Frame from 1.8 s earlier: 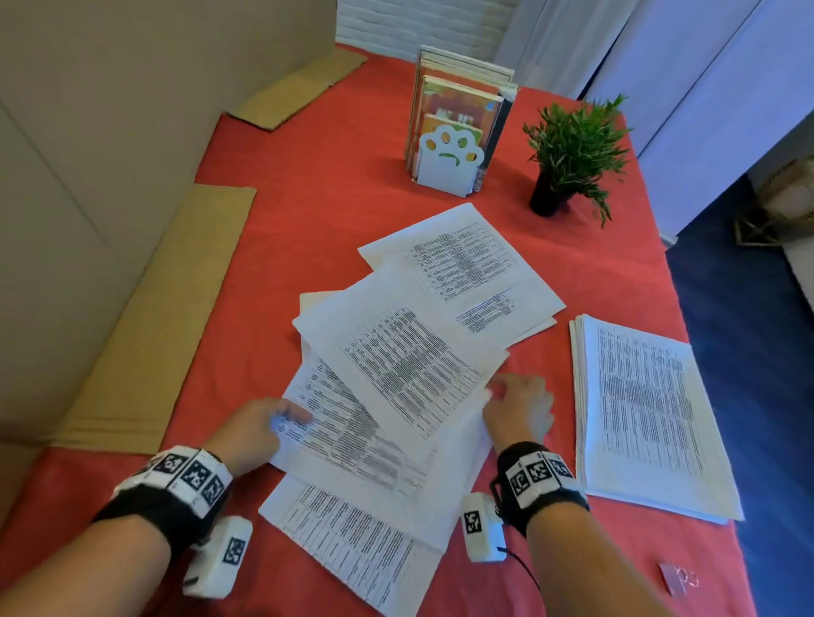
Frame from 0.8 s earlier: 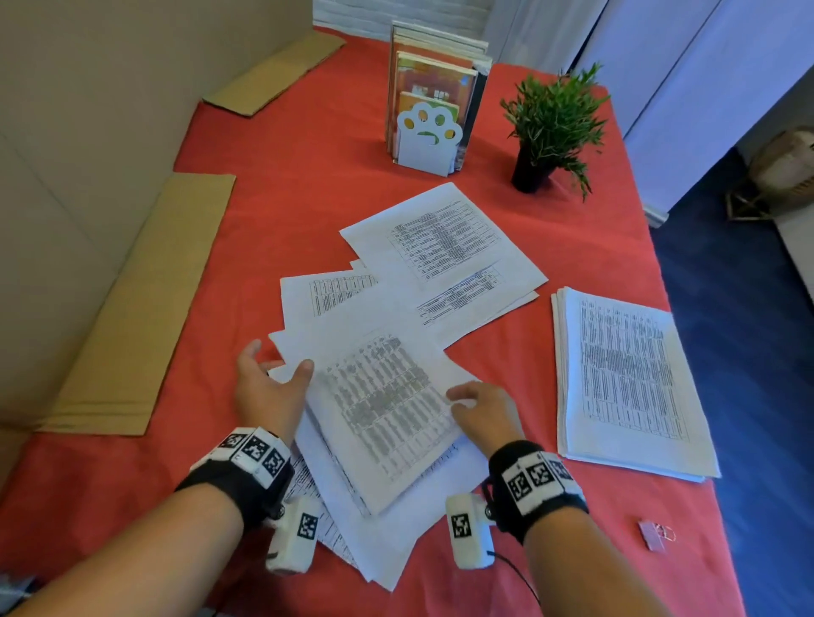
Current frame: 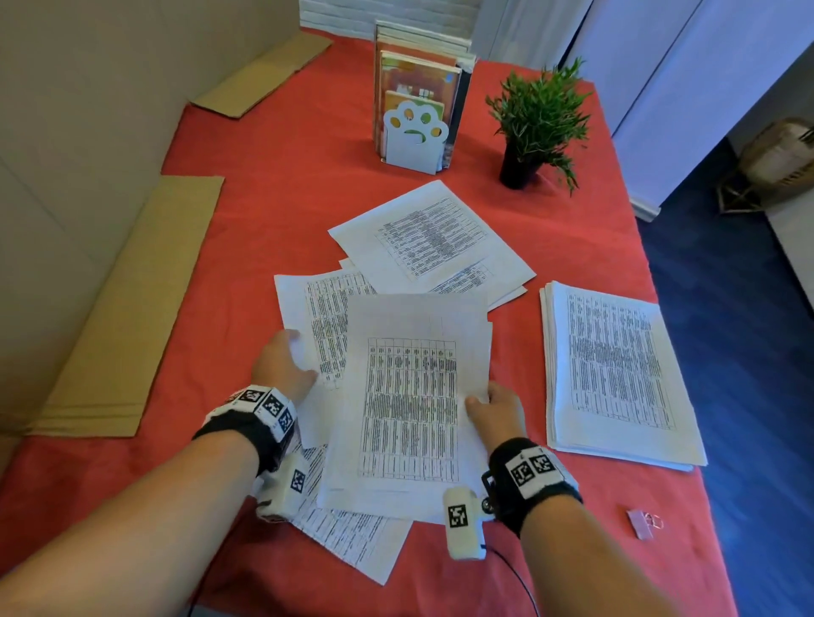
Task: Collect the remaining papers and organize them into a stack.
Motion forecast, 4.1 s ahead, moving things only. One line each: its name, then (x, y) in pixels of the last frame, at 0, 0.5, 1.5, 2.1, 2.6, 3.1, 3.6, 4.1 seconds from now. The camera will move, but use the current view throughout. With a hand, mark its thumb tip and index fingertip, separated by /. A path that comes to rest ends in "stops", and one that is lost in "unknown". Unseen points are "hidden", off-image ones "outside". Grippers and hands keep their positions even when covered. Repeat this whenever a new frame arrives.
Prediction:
loose printed sheets: (404, 410) (401, 412) (261, 400) (279, 395) stops
small bunch of printed sheets: (432, 248) (432, 248) (435, 256) (446, 262) (444, 263) (447, 266) (441, 273) (441, 276)
left hand: (313, 372)/(299, 339) (266, 404)/(273, 363) (207, 428)/(190, 387) (232, 423)/(209, 381) (232, 421)/(210, 379) (232, 423)/(203, 376) (271, 384)/(267, 344) (366, 303)/(363, 288)
right hand: (474, 399)/(469, 399) (466, 411)/(467, 415) (403, 338)/(401, 287) (389, 342)/(395, 295) (411, 350)/(400, 313) (421, 344)/(404, 303) (433, 371)/(433, 365) (470, 342)/(485, 321)

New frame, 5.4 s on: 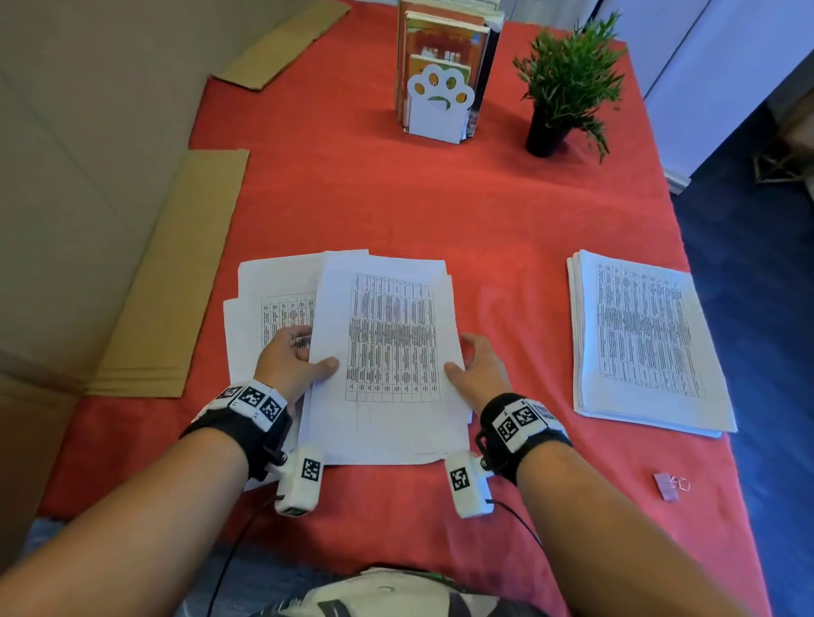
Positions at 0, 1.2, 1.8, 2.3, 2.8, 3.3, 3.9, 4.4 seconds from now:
loose printed sheets: (277, 312) (357, 368) (456, 315) (451, 308) (447, 311) (490, 307) (511, 393) (499, 392)
thick stack of printed papers: (646, 338) (646, 338) (646, 338) (646, 338) (646, 338) (646, 338) (634, 339) (626, 336)
left hand: (336, 360)/(311, 333) (302, 371)/(283, 332) (397, 332)/(368, 286) (404, 302)/(387, 264) (405, 263)/(364, 232) (430, 326)/(417, 305) (467, 405)/(444, 368) (458, 413)/(421, 358)
right hand: (450, 363)/(460, 337) (431, 388)/(419, 357) (510, 355)/(514, 306) (505, 352)/(512, 319) (499, 327)/(499, 307) (546, 357)/(548, 338) (728, 417)/(731, 405) (697, 400)/(702, 405)

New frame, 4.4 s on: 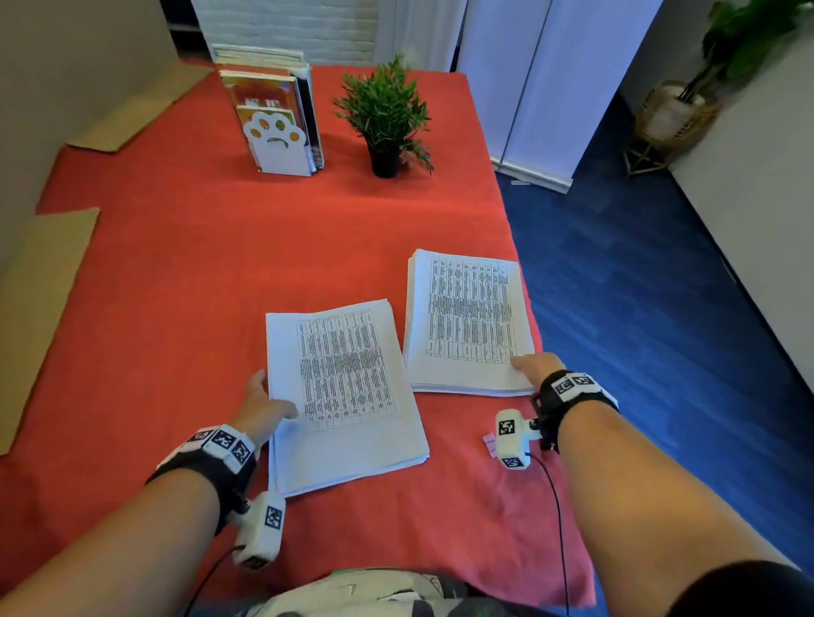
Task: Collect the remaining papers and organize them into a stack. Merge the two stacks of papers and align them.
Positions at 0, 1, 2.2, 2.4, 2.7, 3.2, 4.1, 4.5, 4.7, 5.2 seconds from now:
thick stack of printed papers: (468, 321) (327, 381) (314, 339) (312, 341) (298, 346) (317, 354) (303, 344) (301, 340) (308, 337) (315, 334)
left hand: (295, 416)/(264, 372) (247, 377)/(253, 383) (245, 364)/(238, 343) (254, 353)/(235, 328) (185, 275)/(187, 271) (260, 346)/(231, 308) (266, 347)/(256, 323) (262, 343)/(258, 319) (263, 342)/(257, 322) (261, 336)/(255, 317)
right hand: (514, 363)/(527, 368) (388, 410)/(391, 401) (366, 362)/(362, 335) (345, 367)/(361, 342) (342, 375)/(353, 350) (353, 371)/(364, 342) (349, 329)/(332, 262) (310, 326)/(293, 260) (395, 289)/(394, 272) (377, 334)/(380, 336)

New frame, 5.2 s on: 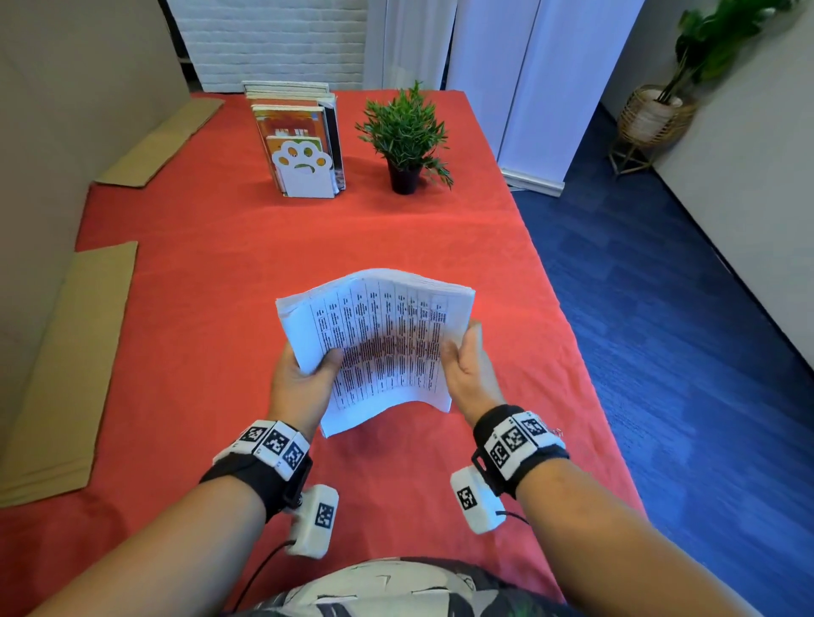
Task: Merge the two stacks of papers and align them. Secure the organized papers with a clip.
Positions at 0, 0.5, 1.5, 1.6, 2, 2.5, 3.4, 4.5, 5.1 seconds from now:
thick stack of printed papers: (384, 346) (392, 446) (378, 460) (377, 462) (377, 464) (377, 465) (377, 464) (374, 431) (396, 329)
pink binder clip: hidden hidden (393, 451) (395, 450) (395, 452) (380, 412) (362, 368) (344, 347) (371, 269)
left hand: (337, 351)/(334, 333) (346, 411)/(332, 401) (333, 408)/(318, 382) (327, 389)/(323, 350) (364, 374)/(362, 372) (353, 382)/(354, 380) (353, 379)/(354, 382) (326, 362)/(331, 361) (318, 409)/(286, 361)
right hand: (446, 341)/(450, 342) (486, 404)/(485, 394) (399, 447)/(402, 452) (399, 449)/(400, 453) (401, 452)/(398, 454) (385, 408)/(378, 408) (373, 376)/(375, 375) (427, 393)/(432, 363) (472, 355)/(461, 358)

